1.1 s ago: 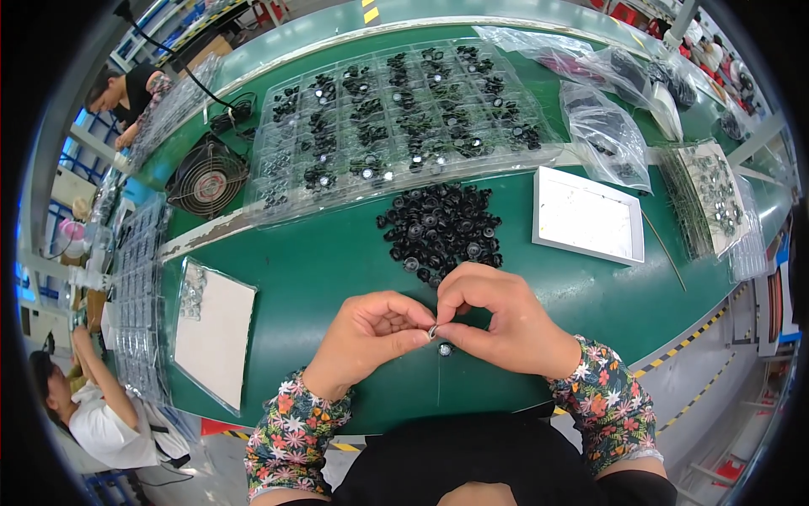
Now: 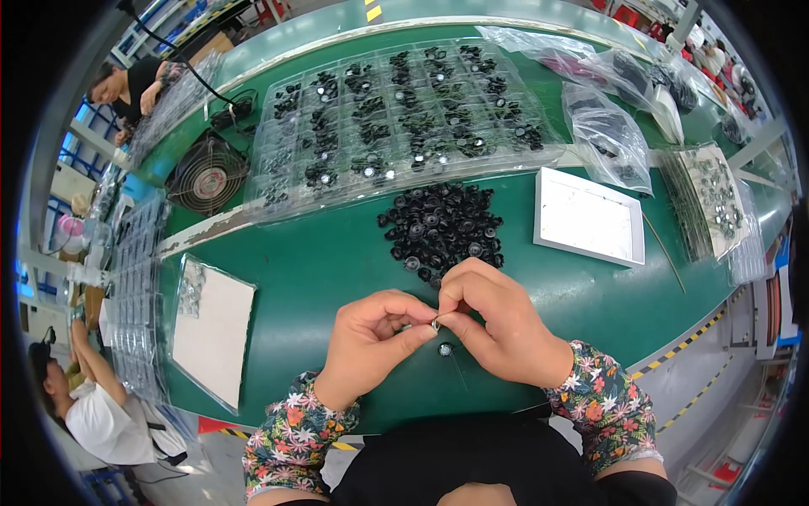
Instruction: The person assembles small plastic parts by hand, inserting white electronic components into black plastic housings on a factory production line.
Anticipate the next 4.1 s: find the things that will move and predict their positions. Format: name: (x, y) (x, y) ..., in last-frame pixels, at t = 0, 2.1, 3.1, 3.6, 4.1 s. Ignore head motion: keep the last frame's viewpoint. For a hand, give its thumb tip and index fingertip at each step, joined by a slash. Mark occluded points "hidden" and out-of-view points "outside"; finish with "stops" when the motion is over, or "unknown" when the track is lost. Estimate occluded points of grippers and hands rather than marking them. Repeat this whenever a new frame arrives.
small round silver-white component with thin wire: (435, 325) (421, 303) (426, 299) (424, 300) (421, 293)
left hand: (434, 334)/(435, 314) (418, 299)/(426, 288) (420, 303)/(430, 285) (419, 302)/(427, 285) (408, 294)/(423, 287)
right hand: (454, 323)/(459, 312) (444, 320)/(443, 316) (446, 313)/(447, 299) (449, 309)/(441, 293) (442, 302)/(444, 298)

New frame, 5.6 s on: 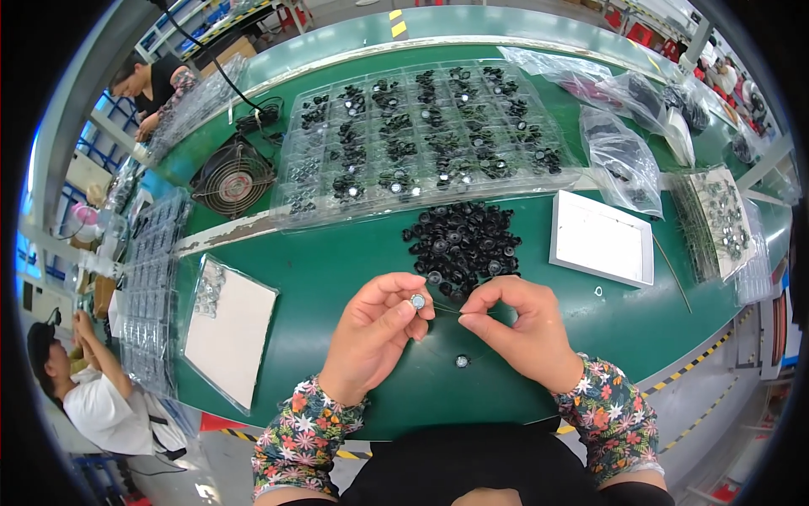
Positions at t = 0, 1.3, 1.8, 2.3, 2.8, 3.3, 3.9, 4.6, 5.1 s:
small round silver-white component with thin wire: (417, 301) (437, 311) (440, 315) (444, 320) (472, 300) (459, 298) (446, 310) (452, 305) (452, 307)
black plastic housing: hidden hidden hidden hidden hidden (381, 241) (437, 302) (443, 301) (446, 303)
left hand: (412, 305)/(424, 282) (433, 318)/(433, 298) (433, 318)/(436, 297) (437, 325)/(439, 303) (396, 242)/(403, 225) (387, 243)/(388, 228) (435, 303)/(449, 283) (431, 307)/(446, 288) (442, 317)/(449, 293)
right hand: (472, 322)/(477, 313) (462, 321)/(460, 315) (462, 320)/(462, 311) (462, 324)/(463, 316) (481, 308)/(489, 294) (471, 306)/(480, 293) (459, 320)/(465, 305) (466, 316)/(473, 300) (468, 315)/(474, 304)

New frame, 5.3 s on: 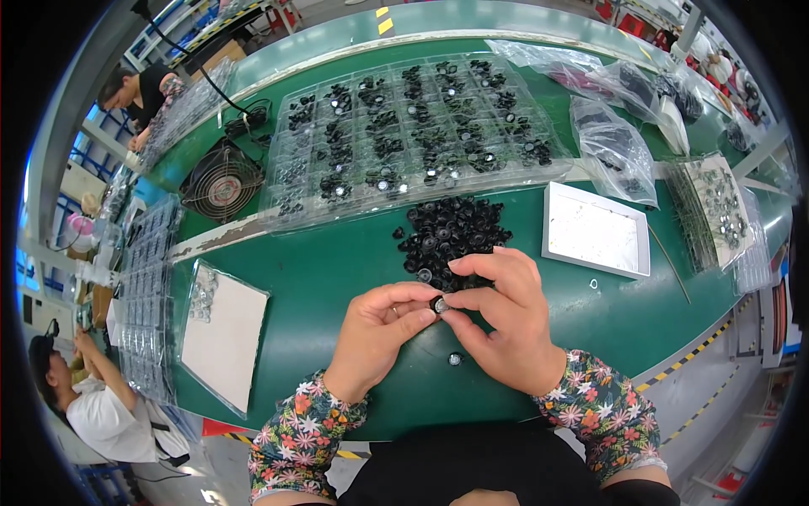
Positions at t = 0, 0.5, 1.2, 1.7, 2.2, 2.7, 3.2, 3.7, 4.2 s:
right hand: (458, 314)/(463, 304) (461, 315)/(463, 303) (458, 319)/(462, 309) (454, 319)/(464, 312) (446, 321)/(457, 303) (448, 318)/(460, 303) (445, 307)/(450, 292) (450, 312)/(462, 308) (447, 313)/(457, 305)

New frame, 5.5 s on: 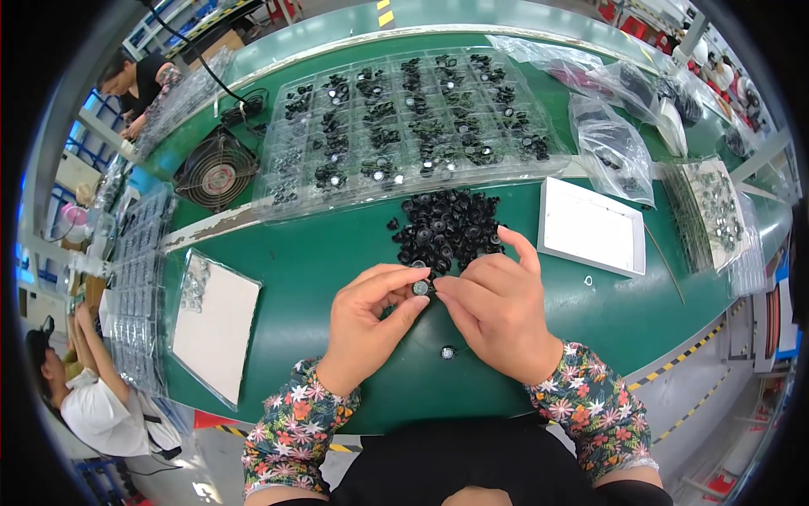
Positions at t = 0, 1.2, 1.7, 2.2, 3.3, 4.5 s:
small round silver-white component with thin wire: (421, 288) (451, 320) (455, 339) stops
small round silver-white component with thin wire: hidden hidden hidden (389, 301) (418, 295) (419, 296)
black plastic housing: (425, 288) (450, 320) (455, 340) stops
left hand: (429, 303)/(434, 271) (450, 332)/(457, 313) (439, 334)/(448, 318) (385, 310)/(394, 290) (418, 303)/(414, 286) (417, 303)/(415, 292)
right hand: (457, 295)/(449, 288) (520, 312)/(519, 308) (514, 299)/(509, 280) (435, 314)/(427, 304) (438, 302)/(442, 297) (442, 298)/(443, 294)

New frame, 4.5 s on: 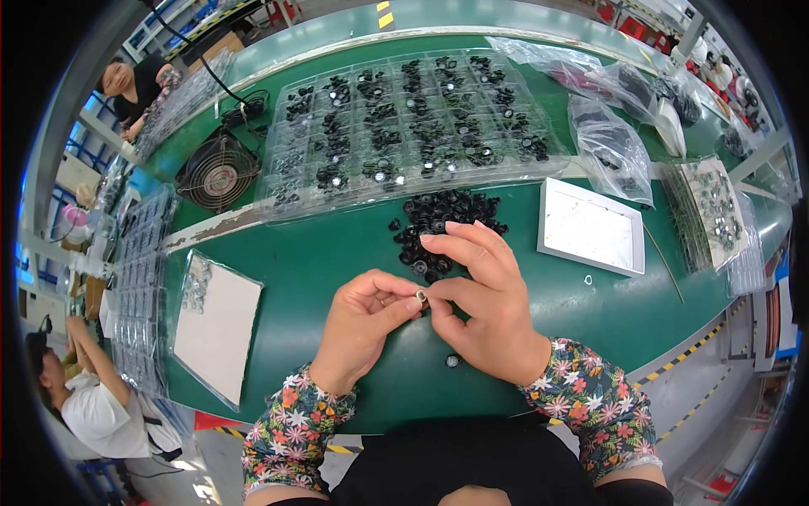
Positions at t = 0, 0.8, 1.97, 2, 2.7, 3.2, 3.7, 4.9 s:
small round silver-white component with thin wire: (421, 296) (414, 287) (437, 295) (437, 295) (438, 302) (469, 273) (461, 284) (446, 303)
black plastic housing: hidden hidden hidden hidden hidden (400, 253) (396, 253) (431, 288)
left hand: (418, 303)/(417, 292) (404, 286)/(421, 280) (425, 306)/(442, 286) (426, 307)/(443, 286) (426, 309)/(444, 292) (406, 259)/(402, 250) (402, 256)/(398, 250) (430, 299)/(441, 273)
right hand: (443, 298)/(445, 294) (595, 216)/(605, 220) (459, 307)/(456, 293) (459, 306)/(457, 293) (457, 307)/(456, 296) (486, 281)/(490, 269) (480, 292)/(483, 281) (463, 308)/(466, 297)

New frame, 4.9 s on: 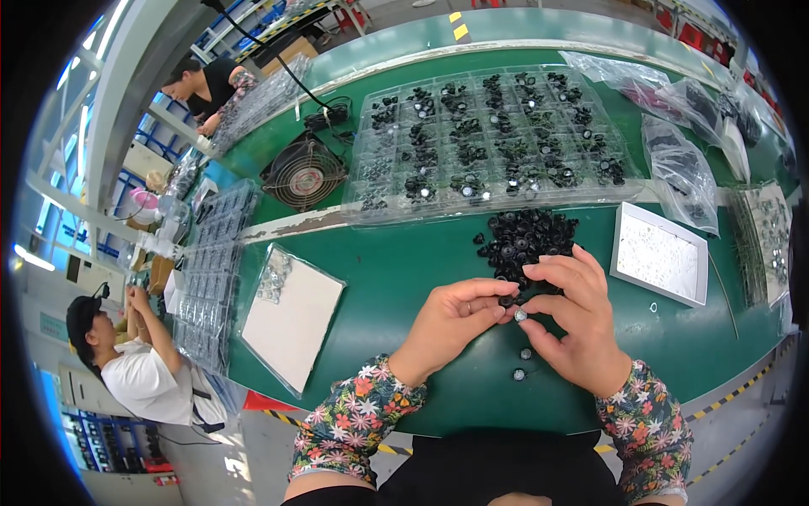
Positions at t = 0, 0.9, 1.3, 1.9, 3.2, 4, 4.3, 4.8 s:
black plastic housing: (507, 301) (508, 309) (509, 309) (510, 308) (511, 308) (509, 307) (524, 311) (527, 313)

